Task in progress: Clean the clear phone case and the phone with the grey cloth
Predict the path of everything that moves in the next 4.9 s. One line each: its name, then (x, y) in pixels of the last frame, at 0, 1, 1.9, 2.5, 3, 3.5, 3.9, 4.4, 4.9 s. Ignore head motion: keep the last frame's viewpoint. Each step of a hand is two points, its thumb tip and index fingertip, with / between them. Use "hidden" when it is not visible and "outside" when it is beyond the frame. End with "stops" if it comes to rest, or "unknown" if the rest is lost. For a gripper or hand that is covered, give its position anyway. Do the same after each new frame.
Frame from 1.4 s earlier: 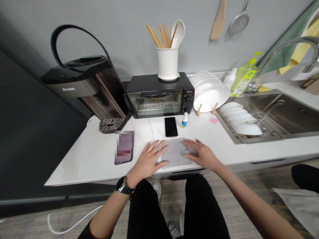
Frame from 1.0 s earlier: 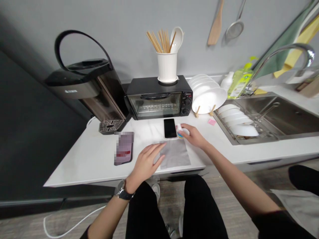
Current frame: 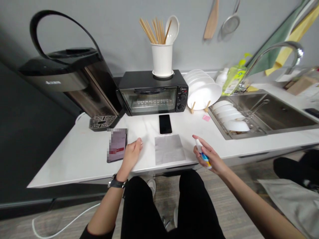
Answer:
small white spray bottle: (203, 155) (176, 144) (183, 163) (174, 176) (190, 132) (190, 114) stops
left hand: (142, 139)/(140, 151) (142, 140)/(142, 152) (173, 162)/(163, 166) (181, 177)/(169, 180) (168, 162)/(167, 156) (173, 127)/(160, 124) (158, 132)/(157, 120) (165, 130)/(166, 118) (165, 127)/(161, 111)
right hand: (200, 147)/(192, 137) (174, 146)/(170, 145) (182, 166)/(171, 157) (185, 180)/(172, 171) (187, 136)/(188, 124) (191, 119)/(199, 109) (174, 123)/(171, 121) (173, 113)/(172, 120) (174, 113)/(170, 114)

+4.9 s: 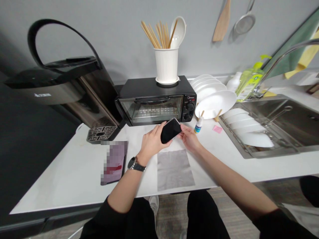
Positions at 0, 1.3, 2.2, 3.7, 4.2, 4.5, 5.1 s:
grey cleaning cloth: (175, 169) (175, 169) (175, 169) (173, 160) (174, 158) (189, 159) (188, 158)
black smartphone: (170, 131) (163, 125) (169, 137) stops
clear phone case: (171, 132) (186, 144) (170, 152) (182, 161) (182, 161) (177, 161) (179, 162)
left hand: (171, 140)/(166, 122) (167, 134)/(164, 120) (162, 170)/(156, 148) (172, 173)/(165, 144) (172, 172)/(165, 143) (174, 174)/(163, 143) (174, 174)/(163, 142)
right hand: (180, 125)/(176, 126) (192, 122)/(186, 128) (181, 151)/(178, 147) (167, 185)/(169, 163) (166, 182)/(169, 162) (187, 175)/(185, 163) (186, 172)/(185, 160)

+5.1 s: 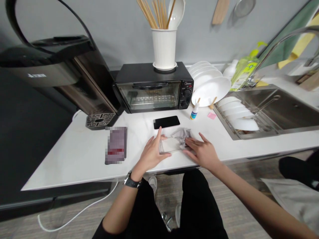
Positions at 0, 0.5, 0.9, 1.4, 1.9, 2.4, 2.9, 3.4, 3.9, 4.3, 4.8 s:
grey cleaning cloth: (183, 139) (185, 141) (177, 143) (178, 143) (174, 144) (174, 144) (174, 143) (169, 142) (168, 143) (163, 145) (168, 142)
right hand: (181, 151)/(180, 142) (182, 153)/(181, 144) (178, 161)/(176, 150) (175, 161)/(174, 150) (174, 161)/(172, 150) (176, 160)/(173, 150) (176, 161)/(171, 152) (168, 166)/(166, 151) (167, 165)/(165, 152) (162, 165)/(162, 149) (166, 163)/(164, 147)

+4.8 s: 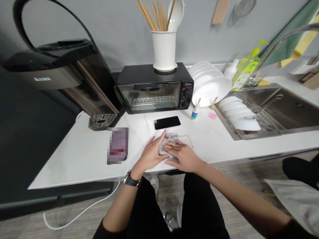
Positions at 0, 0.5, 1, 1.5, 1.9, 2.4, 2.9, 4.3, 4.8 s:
grey cleaning cloth: (169, 142) (173, 141) (172, 140) (180, 139) (186, 141) (189, 145) (182, 144) (164, 145) (166, 146)
right hand: (167, 163)/(166, 147) (168, 161)/(169, 145) (170, 159)/(170, 146) (175, 155)/(173, 143) (185, 154)/(182, 146) (187, 155)/(182, 148) (184, 158)/(179, 149) (161, 164)/(162, 149) (164, 164)/(165, 152)

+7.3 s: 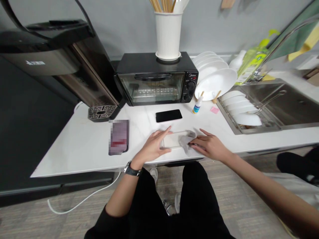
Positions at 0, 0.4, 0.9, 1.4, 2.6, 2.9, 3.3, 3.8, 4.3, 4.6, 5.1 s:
grey cleaning cloth: (187, 141) (169, 144) (166, 142) (167, 141) (170, 143) (185, 137) (186, 140) (189, 140) (185, 140) (169, 142) (169, 143)
right hand: (191, 148)/(187, 144) (168, 163)/(166, 151) (161, 161)/(163, 147) (162, 156)/(163, 143) (164, 160)/(165, 148) (178, 151)/(177, 140) (185, 150)/(182, 143) (184, 151)/(182, 142) (185, 153)/(181, 144) (166, 165)/(166, 148) (169, 165)/(166, 149)

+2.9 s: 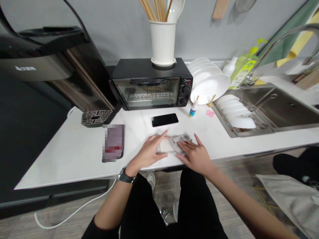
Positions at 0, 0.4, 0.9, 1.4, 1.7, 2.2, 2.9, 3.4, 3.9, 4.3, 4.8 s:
grey cleaning cloth: (181, 142) (183, 145) (185, 145) (182, 145) (165, 148) (165, 148) (185, 144) (182, 143) (174, 144) (168, 142) (170, 148)
right hand: (175, 156)/(174, 145) (182, 155)/(179, 148) (180, 156)/(178, 147) (181, 158)/(178, 149) (163, 172)/(162, 154) (165, 171)/(162, 154) (182, 157)/(178, 148) (180, 156)/(178, 146) (177, 156)/(172, 145) (165, 160)/(160, 149) (171, 165)/(166, 153)

